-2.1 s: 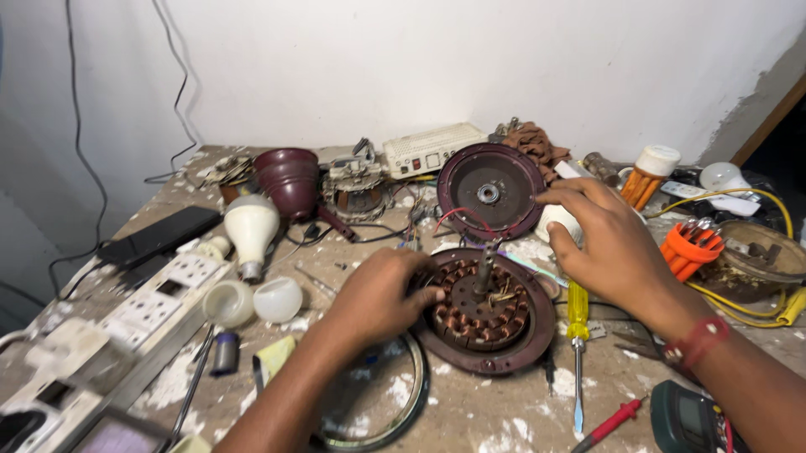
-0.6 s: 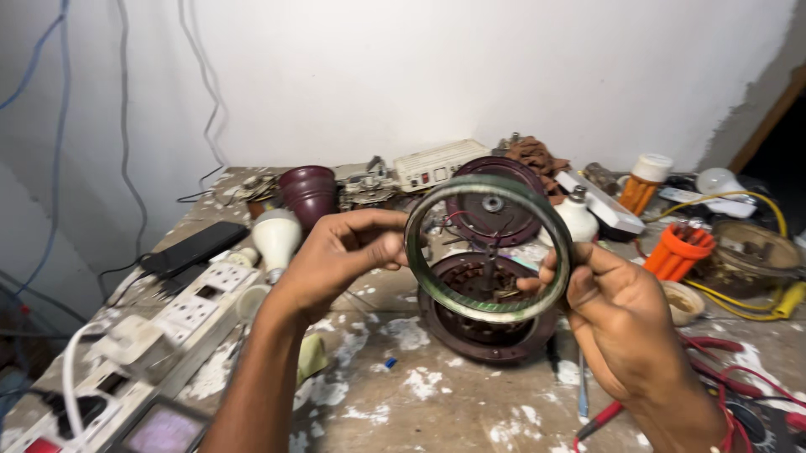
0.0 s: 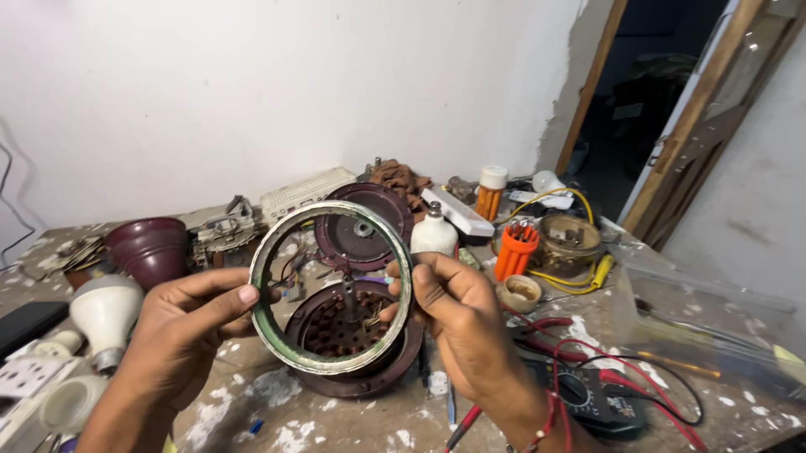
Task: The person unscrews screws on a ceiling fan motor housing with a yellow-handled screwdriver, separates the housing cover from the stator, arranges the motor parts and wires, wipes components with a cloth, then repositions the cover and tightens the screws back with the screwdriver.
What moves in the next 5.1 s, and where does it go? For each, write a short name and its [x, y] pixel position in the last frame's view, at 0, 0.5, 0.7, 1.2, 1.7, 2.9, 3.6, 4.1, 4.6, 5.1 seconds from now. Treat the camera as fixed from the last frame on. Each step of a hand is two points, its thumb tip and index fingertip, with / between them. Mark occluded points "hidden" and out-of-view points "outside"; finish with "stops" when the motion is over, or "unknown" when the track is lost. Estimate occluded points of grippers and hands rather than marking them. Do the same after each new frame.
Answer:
green-silver metal rotor ring: [331, 287] [341, 265] [338, 252] [351, 254] [350, 264] [370, 310] [368, 324] [369, 330] stops
left hand: [246, 295]/[258, 281] [266, 278]/[277, 279] [264, 270]/[278, 273] [276, 265]/[285, 267] [288, 271]/[293, 283] [316, 317]/[314, 312] [317, 340]/[310, 314] [317, 345]/[308, 318] [318, 335]/[298, 336] [318, 327]/[297, 334]
right hand: [419, 270]/[393, 273] [419, 260]/[420, 215] [383, 302]/[387, 223] [363, 340]/[382, 251] [370, 320]/[394, 242] [402, 342]/[409, 276] [403, 368]/[396, 301] [395, 382]/[396, 313] [416, 322]/[427, 307] [417, 316]/[419, 309]

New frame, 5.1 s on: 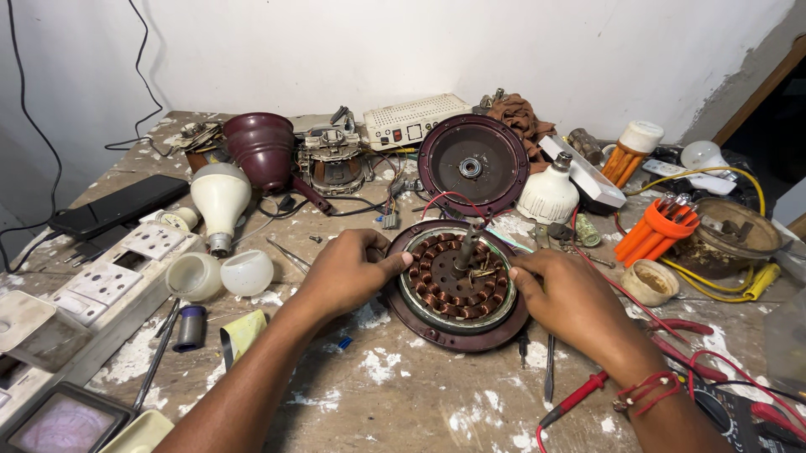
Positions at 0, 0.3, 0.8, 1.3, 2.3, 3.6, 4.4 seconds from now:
left hand: [410, 260]/[385, 261] [410, 257]/[387, 258] [409, 256]/[400, 259] [399, 244]/[404, 248] [397, 244]/[399, 247] [409, 245]/[401, 241] [399, 250]/[395, 249]
right hand: [516, 274]/[516, 267] [515, 284]/[520, 274] [502, 252]/[502, 245] [437, 238]/[430, 232] [458, 235]/[459, 231] [512, 268]/[530, 274] [512, 323]/[513, 309]

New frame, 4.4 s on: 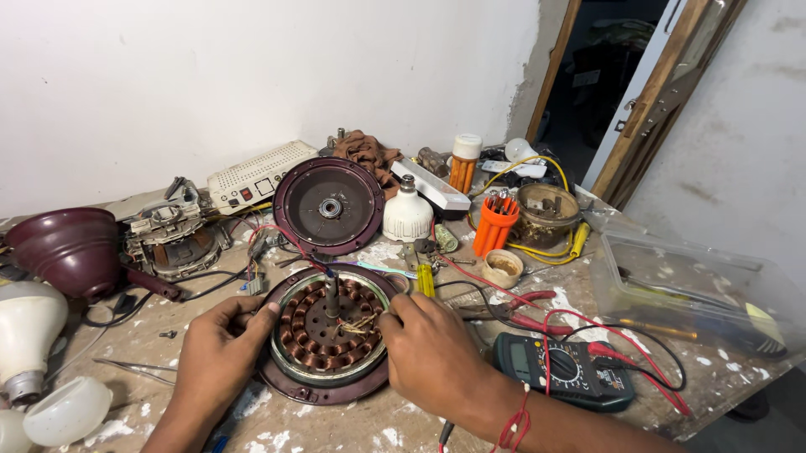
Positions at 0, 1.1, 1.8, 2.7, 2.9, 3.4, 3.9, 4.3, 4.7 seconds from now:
green-silver metal rotor ring: [330, 328] [341, 320] [338, 323] [341, 316] [341, 316] [338, 320] stops
maroon motor housing with copper stator: [330, 332] [344, 323] [343, 326] [349, 317] [350, 317] [340, 325] stops
right hand: [398, 347]/[395, 333] [395, 322]/[396, 309] [378, 369]/[376, 355] [275, 341]/[286, 332] [273, 349]/[284, 335] [391, 310]/[384, 299] [397, 323]/[390, 309] [399, 328]/[389, 310] [400, 331]/[389, 314]

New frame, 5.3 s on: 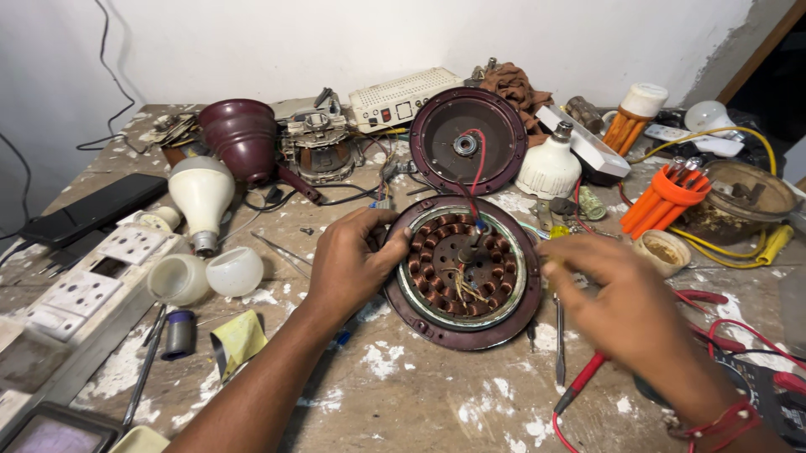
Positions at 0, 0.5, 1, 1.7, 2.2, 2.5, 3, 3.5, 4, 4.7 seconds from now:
green-silver metal rotor ring: [462, 268] [454, 263] [456, 269] [464, 278] [464, 276] [463, 277] [459, 284] [455, 286] [454, 287] [437, 286]
maroon motor housing with copper stator: [462, 272] [453, 268] [455, 274] [464, 280] [463, 280] [462, 281] [459, 287] [455, 290] [454, 292] [437, 290]
brown cloth: [514, 89] [514, 89] [514, 89] [521, 83] [500, 105] [508, 133] [514, 149] [503, 145] [525, 175] [520, 154]
left hand: [405, 234]/[394, 221] [398, 235]/[387, 231] [399, 241]/[387, 233] [410, 245]/[399, 226] [410, 240]/[399, 221] [408, 241]/[399, 219] [405, 246]/[396, 229] [400, 250]/[393, 233] [400, 250]/[397, 241] [386, 250]/[384, 240]
right hand: [552, 269]/[547, 250] [651, 246]/[650, 227] [568, 123]/[575, 106] [536, 26]/[549, 42] [489, 140]/[479, 148] [464, 209]/[460, 205] [510, 231]/[505, 230] [479, 224]/[459, 217] [569, 283]/[527, 277] [478, 228]/[465, 220]

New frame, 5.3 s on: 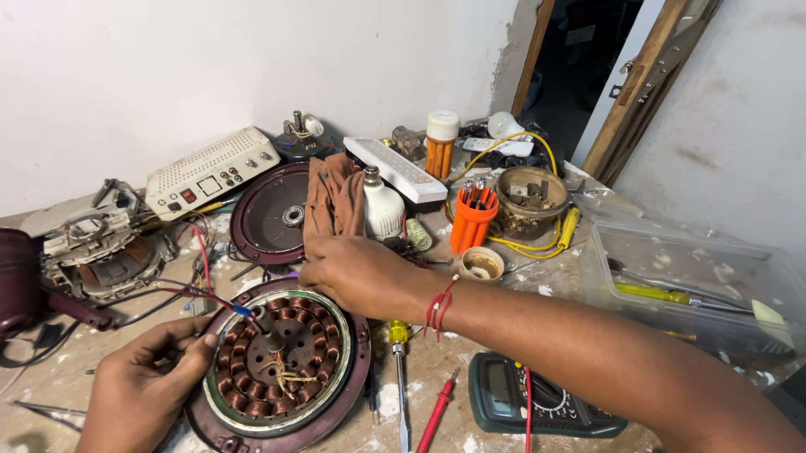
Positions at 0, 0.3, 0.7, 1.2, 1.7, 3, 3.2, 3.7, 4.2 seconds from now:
green-silver metal rotor ring: [277, 361] [287, 352] [301, 340] [304, 335] [306, 337] [295, 341] [295, 339] [307, 336] [300, 334]
maroon motor housing with copper stator: [277, 365] [287, 358] [301, 346] [305, 341] [307, 343] [293, 347] [295, 345] [307, 342] [298, 337]
brown cloth: [334, 201] [338, 211] [368, 206] [389, 57] [386, 209] [355, 278] [346, 262] [356, 254] [330, 287]
left hand: [207, 344]/[211, 325] [217, 334]/[219, 324] [231, 324]/[233, 318] [234, 320]/[237, 314] [236, 321]/[237, 313] [230, 327]/[230, 319] [230, 327]/[229, 322] [208, 308]/[204, 348] [226, 315]/[232, 344]
right hand: [314, 289]/[306, 282] [355, 304]/[349, 301] [404, 211]/[392, 212] outside [302, 277]/[296, 270] [384, 400]/[355, 387] [406, 342]/[372, 336] [390, 321]/[406, 319] [228, 392]/[233, 376]

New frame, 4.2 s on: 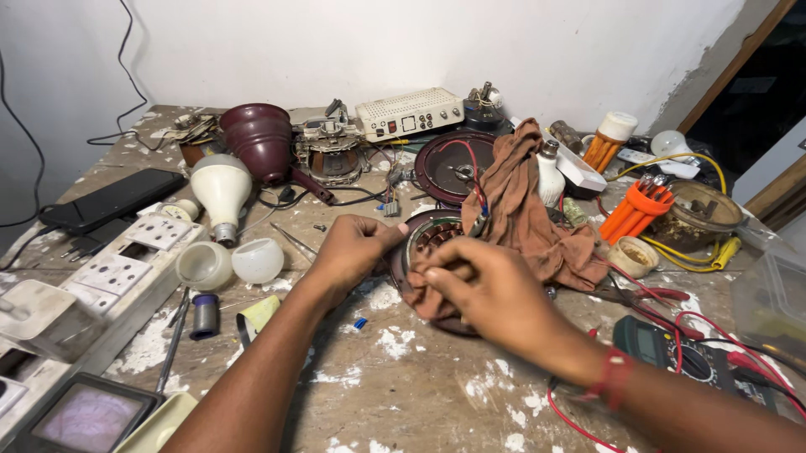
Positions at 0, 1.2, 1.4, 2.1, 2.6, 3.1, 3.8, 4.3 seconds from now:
green-silver metal rotor ring: [453, 263] [463, 266] [468, 267] [470, 274] [467, 270] [459, 275] [452, 270] [457, 267]
maroon motor housing with copper stator: [451, 264] [463, 271] [467, 272] [469, 278] [467, 276] [458, 279] [451, 275] [456, 272]
brown cloth: [529, 220] [525, 213] [519, 193] [530, 214] [540, 227] [533, 229] [530, 196] [538, 229]
left hand: [402, 228]/[397, 252] [417, 261]/[406, 246] [426, 258]/[417, 229] [425, 262]/[417, 237] [423, 261]/[414, 235] [414, 260]/[411, 235] [407, 255]/[406, 235] [414, 255]/[411, 233]
right hand: [427, 272]/[426, 265] [562, 274]/[559, 267] [533, 201]/[531, 203] [423, 225]/[430, 210] [486, 207]/[490, 204] [455, 214]/[476, 211] [526, 273]/[526, 268] [548, 304]/[553, 241]

